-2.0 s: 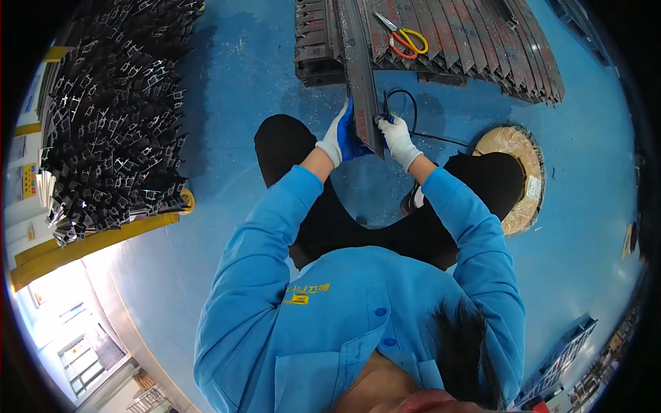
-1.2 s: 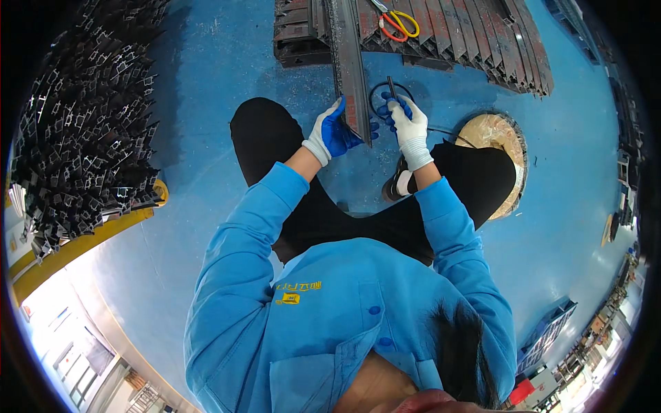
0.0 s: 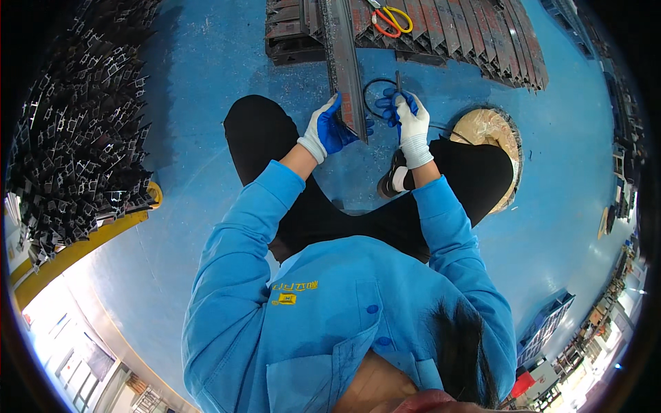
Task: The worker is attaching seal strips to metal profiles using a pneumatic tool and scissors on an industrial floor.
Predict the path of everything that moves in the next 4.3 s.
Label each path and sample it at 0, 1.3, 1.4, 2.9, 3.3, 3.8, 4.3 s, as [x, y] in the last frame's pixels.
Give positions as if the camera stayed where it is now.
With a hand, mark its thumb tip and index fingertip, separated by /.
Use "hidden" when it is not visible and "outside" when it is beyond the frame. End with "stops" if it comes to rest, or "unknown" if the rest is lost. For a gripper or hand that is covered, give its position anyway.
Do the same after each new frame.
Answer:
long dark metal profile: [342, 54] [338, 51] [338, 49] [186, 42] [229, 75] [259, 58] [318, 44]
black rubber seal strip: [397, 83] [389, 85] [388, 84] [366, 88] [334, 126] [397, 88] [466, 97]
left hand: [337, 95]/[355, 93] [335, 98]/[350, 95] [334, 98]/[348, 93] [212, 149]/[203, 136] [295, 46]/[300, 33] [276, 42]/[302, 32] [300, 39]/[328, 32]
right hand: [398, 99]/[398, 94] [392, 104]/[398, 98] [391, 102]/[397, 96] [210, 10]/[217, 9] [217, 72]/[221, 68] [462, 23]/[452, 4] [502, 67]/[502, 48]

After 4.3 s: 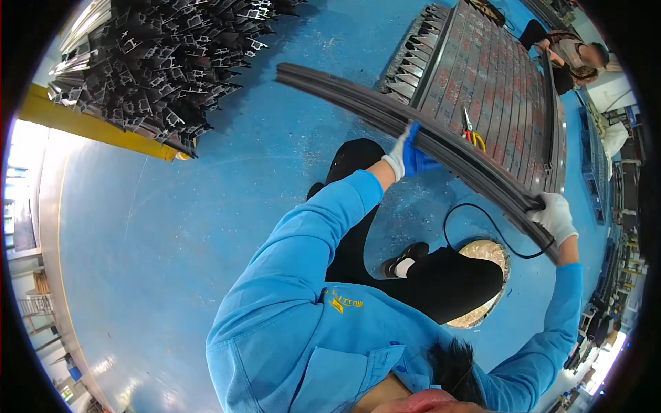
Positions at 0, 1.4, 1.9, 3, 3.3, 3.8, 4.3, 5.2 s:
long dark metal profile: [423, 134] [399, 119] [401, 123] [403, 126] stops
black rubber seal strip: [496, 227] [425, 202] [419, 204] [420, 203] [420, 203] stops
left hand: [414, 121]/[432, 129] [396, 130]/[410, 135] stops
right hand: [531, 216]/[537, 203] [427, 220]/[429, 215] [423, 220]/[427, 215] [420, 218]/[424, 215] [422, 218]/[428, 214] [424, 218]/[432, 208] [426, 218]/[433, 210] [422, 221]/[426, 204]

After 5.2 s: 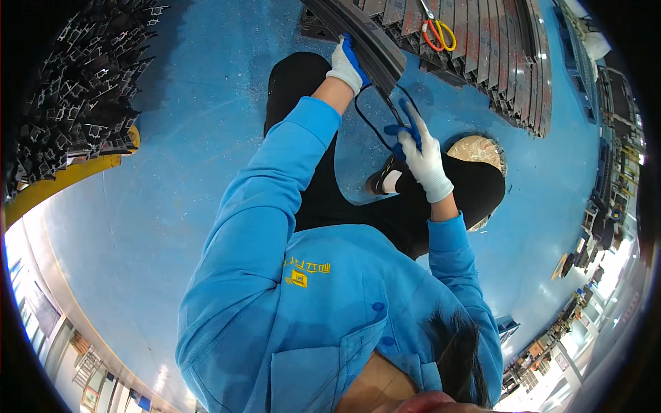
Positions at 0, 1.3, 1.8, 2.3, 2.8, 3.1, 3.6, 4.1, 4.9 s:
long dark metal profile: [354, 29] [338, 19] [343, 17] [339, 13] [332, 8] [338, 8] [343, 13] [354, 20] [351, 21]
black rubber seal strip: [396, 114] [380, 100] [383, 97] [373, 82] [373, 86] [377, 84] [382, 91] [391, 98] [391, 100]
left hand: [341, 32]/[361, 32] [313, 27]/[345, 15] [319, 23]/[349, 14] [315, 25]/[348, 14] [312, 27]/[347, 16] [317, 25]/[352, 14] [322, 24]/[355, 15] stops
right hand: [397, 131]/[398, 110] [391, 131]/[383, 101] [395, 128]/[388, 96] [385, 112]/[379, 81] [386, 118]/[378, 86] [389, 111]/[380, 83] [392, 116]/[386, 85] [407, 132]/[400, 103] [402, 125]/[393, 95]

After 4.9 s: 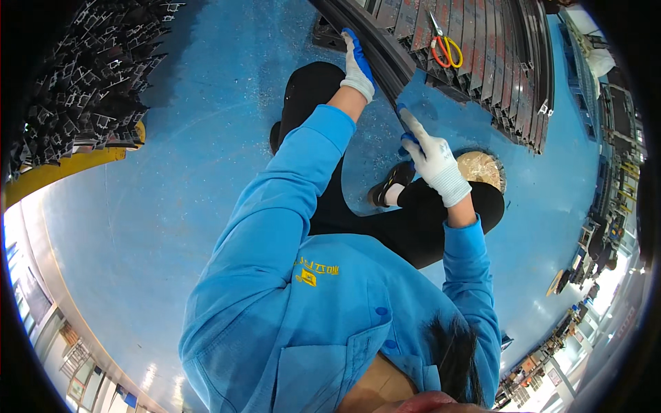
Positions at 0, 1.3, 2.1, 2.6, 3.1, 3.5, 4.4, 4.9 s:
long dark metal profile: [365, 34] [364, 24] [346, 11] [344, 15] [357, 28] [360, 34] [361, 29] [358, 29]
black rubber seal strip: [399, 114] [398, 103] [463, 144] [452, 153] [435, 117] [397, 112] [387, 97] [391, 104]
left hand: [339, 33]/[370, 30] [351, 31]/[378, 36] [337, 13]/[384, 19] [341, 20]/[369, 22] [346, 27]/[366, 28] [362, 29]/[371, 35] [373, 35]/[372, 40] [376, 36]/[366, 45]
right hand: [407, 139]/[402, 109] [410, 128]/[403, 100] [564, 236]/[565, 231] [532, 194]/[535, 188] [393, 113]/[392, 105] [405, 134]/[405, 111] [392, 119]/[390, 94] [398, 128]/[393, 99]

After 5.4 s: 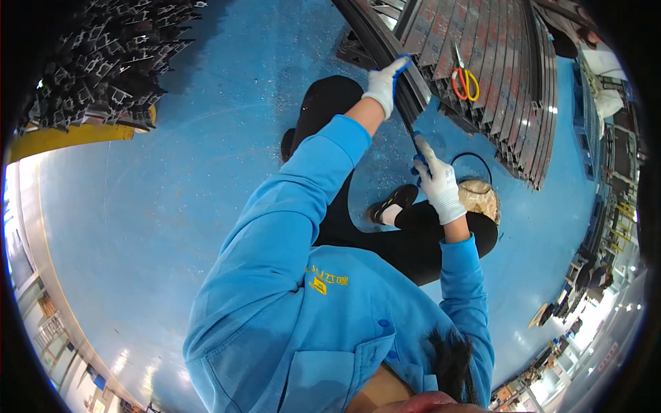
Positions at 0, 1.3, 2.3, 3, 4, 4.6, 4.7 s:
long dark metal profile: [382, 45] [386, 53] [389, 53] [393, 57] [390, 57] stops
black rubber seal strip: [413, 138] [418, 151] [410, 127] [415, 142] stops
right hand: [418, 161]/[416, 134] [434, 193]/[438, 170] [411, 147]/[413, 124] [418, 175]/[421, 154] [416, 161]/[417, 138] [421, 179]/[425, 155] [418, 171]/[422, 147]

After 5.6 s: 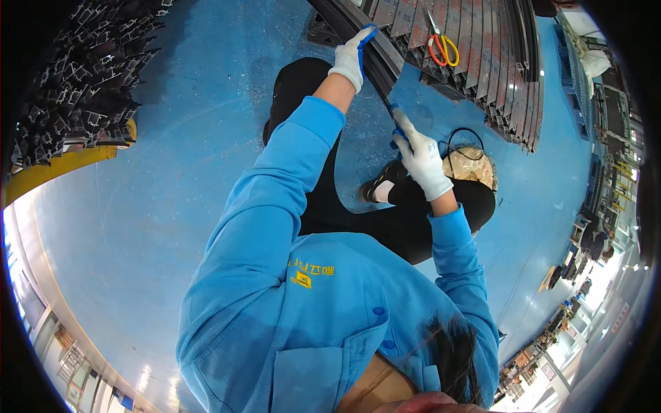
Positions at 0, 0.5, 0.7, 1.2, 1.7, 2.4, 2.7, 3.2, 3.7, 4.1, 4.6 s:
long dark metal profile: [356, 30] [354, 25] [346, 17] [336, 5] [343, 12] [356, 25] [357, 25] [360, 27] [349, 18] [340, 9] [349, 12]
black rubber seal strip: [391, 112] [388, 106] [386, 104] [391, 107] [395, 110] [399, 117] [387, 96] [387, 95] [389, 102] [389, 99] [389, 94]
left hand: [371, 30]/[363, 38] [371, 34]/[362, 43] [370, 40]/[373, 54] [374, 25]/[370, 33] [378, 29]/[373, 39] [383, 35]/[378, 44] [383, 36]/[377, 45] [385, 40]/[377, 48] [374, 30]/[366, 37] [371, 32]/[372, 38] [374, 49]/[386, 56]

